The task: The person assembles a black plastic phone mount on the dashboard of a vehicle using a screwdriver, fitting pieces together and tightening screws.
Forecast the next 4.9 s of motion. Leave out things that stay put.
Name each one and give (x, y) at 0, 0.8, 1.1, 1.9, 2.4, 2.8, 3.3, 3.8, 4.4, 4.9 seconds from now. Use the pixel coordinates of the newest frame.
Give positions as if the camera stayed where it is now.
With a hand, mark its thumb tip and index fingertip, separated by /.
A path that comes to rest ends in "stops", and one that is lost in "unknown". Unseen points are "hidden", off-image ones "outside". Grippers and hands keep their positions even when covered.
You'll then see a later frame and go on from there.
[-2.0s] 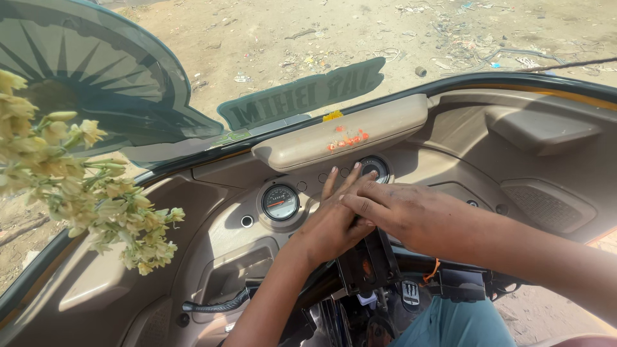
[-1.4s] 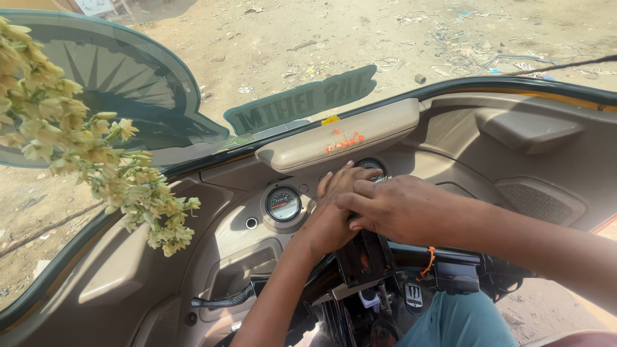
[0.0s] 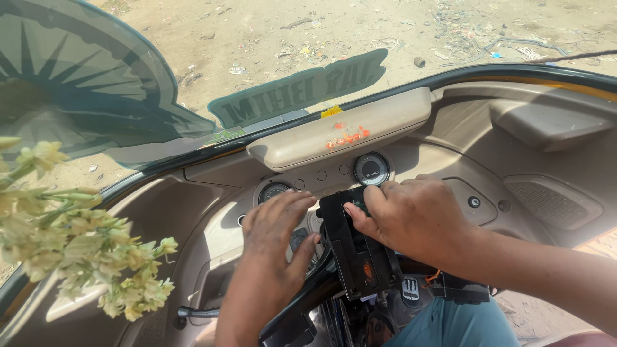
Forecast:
green-handled screwdriver: hidden hidden hidden (380, 221) (362, 216) (366, 239) (375, 208) (369, 220) (371, 217) (370, 214)
left hand: (319, 241)/(313, 200) (366, 233)/(367, 210) (369, 234)/(371, 212) (313, 238)/(311, 225) (313, 242)/(309, 228) (314, 244)/(310, 229) stops
right hand: (351, 213)/(391, 212) (353, 232)/(372, 213) (348, 260)/(352, 231) (385, 232)/(386, 213) (362, 231)/(366, 213) (364, 270)/(368, 247) (379, 218)/(384, 196) (372, 236)/(378, 216) (374, 233)/(379, 211) (366, 229)/(379, 206)

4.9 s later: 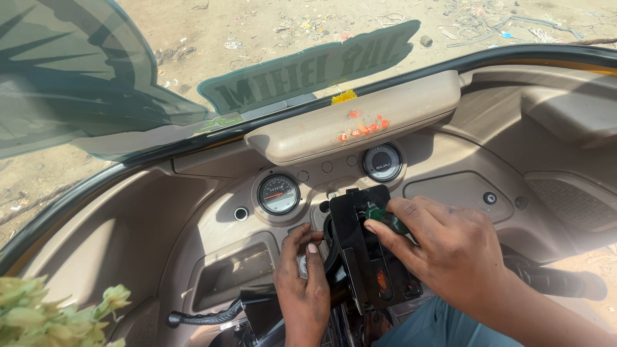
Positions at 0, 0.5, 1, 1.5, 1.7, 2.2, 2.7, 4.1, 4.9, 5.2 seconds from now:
left hand: (310, 247)/(309, 229) (385, 225)/(379, 203) (392, 251)/(395, 216) (373, 216)/(376, 198) (371, 210)/(379, 196) (370, 208)/(379, 175) (378, 198)/(384, 176) (310, 271)/(305, 241) (382, 216)/(389, 196) (371, 227)/(386, 221)
right hand: (377, 233)/(393, 208) (365, 203)/(394, 216) (369, 238)/(397, 211) (370, 233)/(381, 209) (363, 211)/(371, 193) (375, 235)/(382, 210) (363, 228)/(373, 193) (390, 231)/(381, 210) (404, 252)/(388, 231) (371, 232)/(413, 247)

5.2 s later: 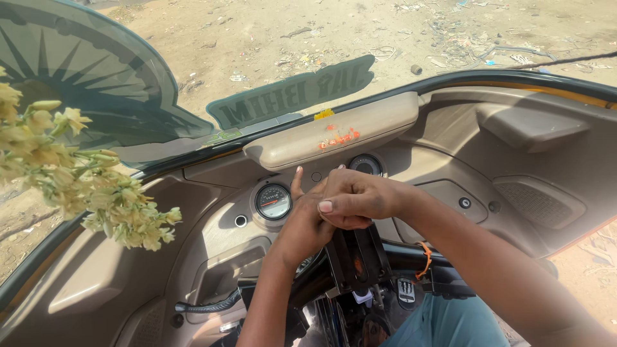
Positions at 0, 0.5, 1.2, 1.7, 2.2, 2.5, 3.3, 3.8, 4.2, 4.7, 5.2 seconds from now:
left hand: (341, 215)/(353, 210) (345, 216)/(354, 191) (297, 201)/(318, 156) (330, 221)/(335, 195) (342, 210)/(352, 196) (340, 212)/(352, 200) (336, 212)/(348, 196) (341, 207)/(353, 187) (336, 206)/(350, 186) (309, 224)/(323, 206) (312, 224)/(324, 204)
right hand: (327, 206)/(365, 222) (329, 183)/(344, 212) (345, 188)/(355, 215) (353, 193)/(343, 198) (355, 222)/(331, 208) (344, 220)/(349, 197) (347, 214)/(326, 193) (333, 205)/(367, 191) (347, 216)/(358, 192) (337, 205)/(367, 196) (368, 219)/(338, 194)

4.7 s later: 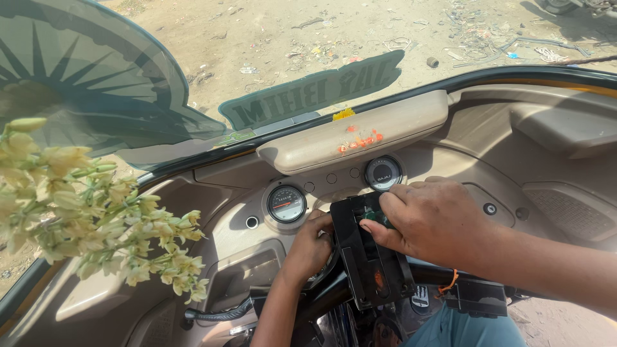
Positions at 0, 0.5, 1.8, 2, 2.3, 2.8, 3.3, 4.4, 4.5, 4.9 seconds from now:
left hand: (330, 237)/(345, 218) (332, 238)/(346, 217) (345, 235)/(346, 213) (347, 237)/(350, 210) (340, 239)/(348, 212) (341, 236)/(346, 211) (341, 240)/(349, 207) (347, 231)/(348, 207) (349, 232)/(349, 208) (336, 247)/(346, 219)
right hand: (368, 228)/(402, 217) (405, 245)/(372, 217) (384, 230)/(380, 223) (383, 219)/(382, 210) (354, 213)/(379, 207) (374, 227)/(378, 215) (377, 219)/(378, 211) (407, 236)/(395, 225) (391, 235)/(370, 222) (374, 241)/(374, 222)

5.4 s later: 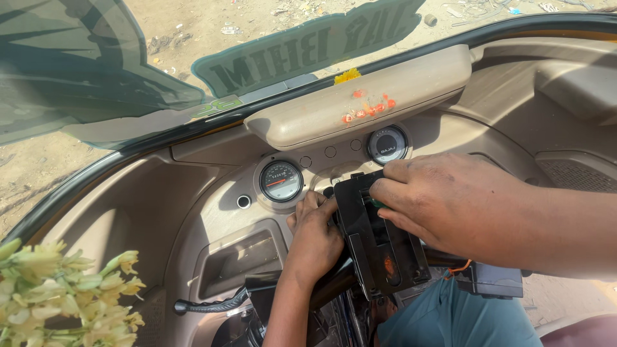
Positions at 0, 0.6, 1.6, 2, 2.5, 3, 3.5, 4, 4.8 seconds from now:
left hand: (328, 233)/(345, 199) (328, 233)/(345, 202) (335, 226)/(346, 199) (344, 221)/(350, 193) (335, 223)/(347, 188) (340, 224)/(349, 199) (336, 227)/(346, 204) stops
right hand: (388, 223)/(395, 204) (391, 228)/(391, 209) (400, 232)/(396, 217) (391, 229)/(391, 223) (400, 207)/(405, 206) (408, 214)/(407, 209) (396, 222)/(393, 216) (384, 226)/(382, 219) (381, 217)/(373, 211)

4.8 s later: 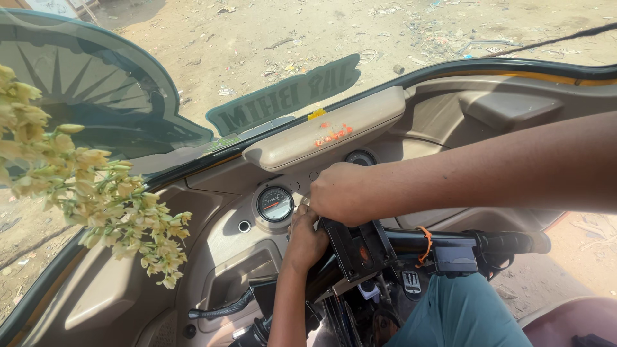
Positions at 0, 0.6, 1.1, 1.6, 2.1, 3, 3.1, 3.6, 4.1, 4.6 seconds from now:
left hand: (321, 232)/(328, 212) (320, 227)/(325, 212) (316, 233)/(326, 207) (317, 232)/(326, 207) (318, 226)/(324, 208) (320, 215)/(326, 188) (320, 214)/(327, 187) (319, 210)/(322, 191) (320, 224)/(322, 199) (313, 231)/(324, 202)
right hand: (349, 210)/(343, 207) (353, 215)/(351, 210) (363, 212)/(360, 207) (364, 209)/(360, 205) (342, 212)/(338, 205) (342, 181)/(347, 181) (342, 176)/(350, 185) (291, 185)/(311, 186) (326, 196)/(351, 203) (326, 190)/(346, 203)

